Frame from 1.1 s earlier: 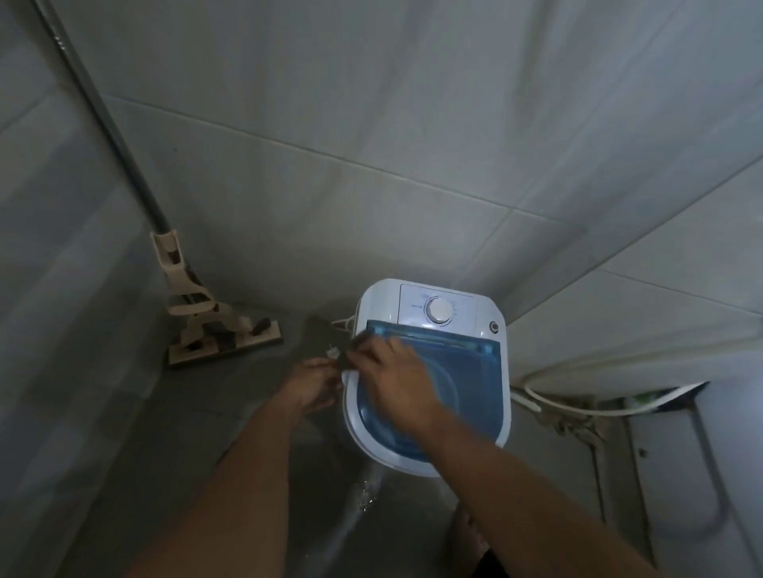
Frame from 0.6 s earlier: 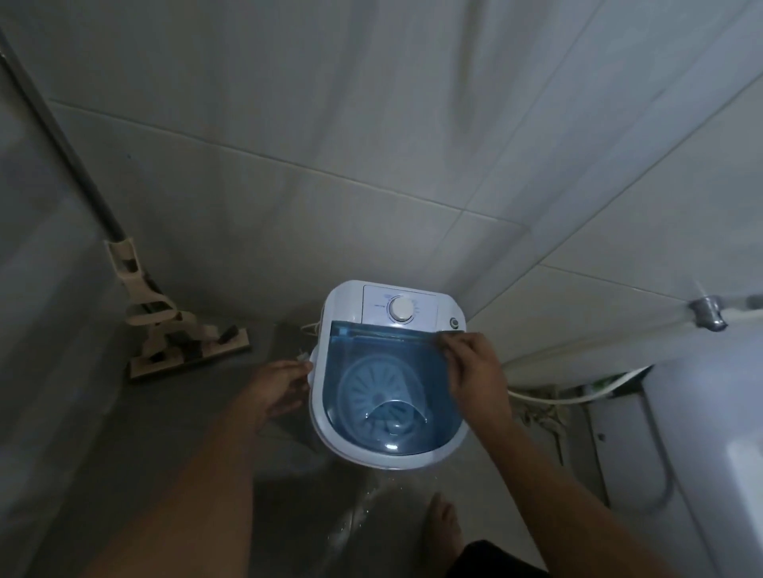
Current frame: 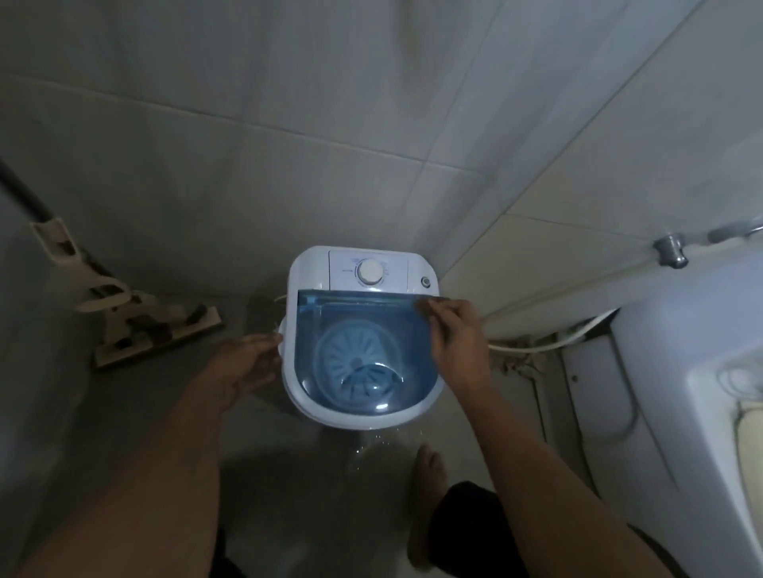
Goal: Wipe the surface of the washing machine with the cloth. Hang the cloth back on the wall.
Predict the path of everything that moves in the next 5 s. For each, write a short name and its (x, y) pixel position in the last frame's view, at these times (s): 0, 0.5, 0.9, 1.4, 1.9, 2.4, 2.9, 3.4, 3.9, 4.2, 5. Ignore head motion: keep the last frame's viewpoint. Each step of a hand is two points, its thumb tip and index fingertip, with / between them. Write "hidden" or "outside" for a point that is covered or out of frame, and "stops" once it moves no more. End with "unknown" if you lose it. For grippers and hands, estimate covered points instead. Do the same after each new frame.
brown cloth: (426, 307) (375, 405) (328, 397) (334, 277) (295, 388) (297, 272) (305, 493) (359, 410) (367, 358) hidden hidden
left hand: (285, 339)/(284, 341) (284, 337)/(288, 339) (279, 339)/(280, 328) (279, 335)/(283, 314) (281, 336)/(283, 315) (279, 336)/(283, 318) (281, 336)/(284, 318) (291, 358)/(298, 371) (313, 326)/(297, 169) unknown
right hand: (434, 318)/(427, 301) (384, 436)/(373, 403) (339, 427)/(320, 400) (342, 292)/(333, 274) (315, 401)/(288, 389) (313, 291)/(297, 273) (309, 509)/(308, 504) (354, 415)/(341, 394) (400, 324)/(437, 145) unknown

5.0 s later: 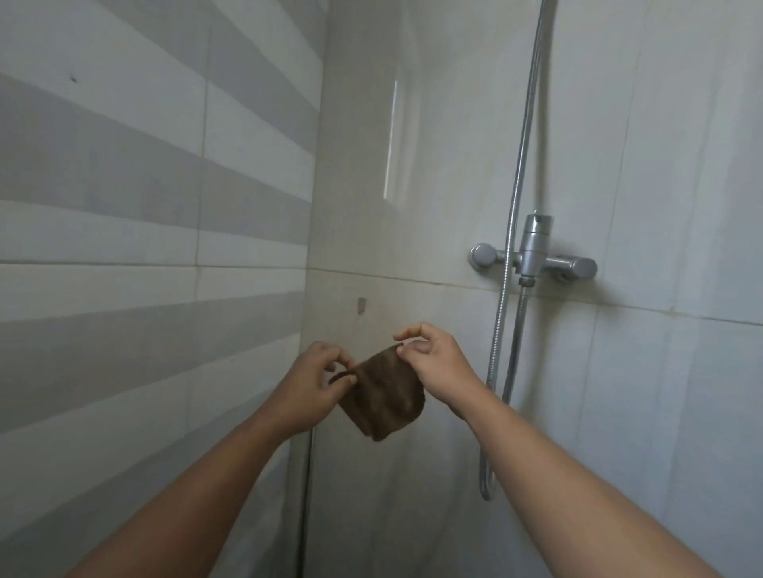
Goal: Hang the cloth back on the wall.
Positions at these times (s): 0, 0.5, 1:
brown cloth: (381, 393) (356, 342) (357, 335)
left hand: (353, 377)/(355, 374) (352, 312)/(350, 307) (351, 314)/(356, 309)
right hand: (400, 348)/(394, 342) (364, 320)/(370, 321) (372, 309)/(370, 308)

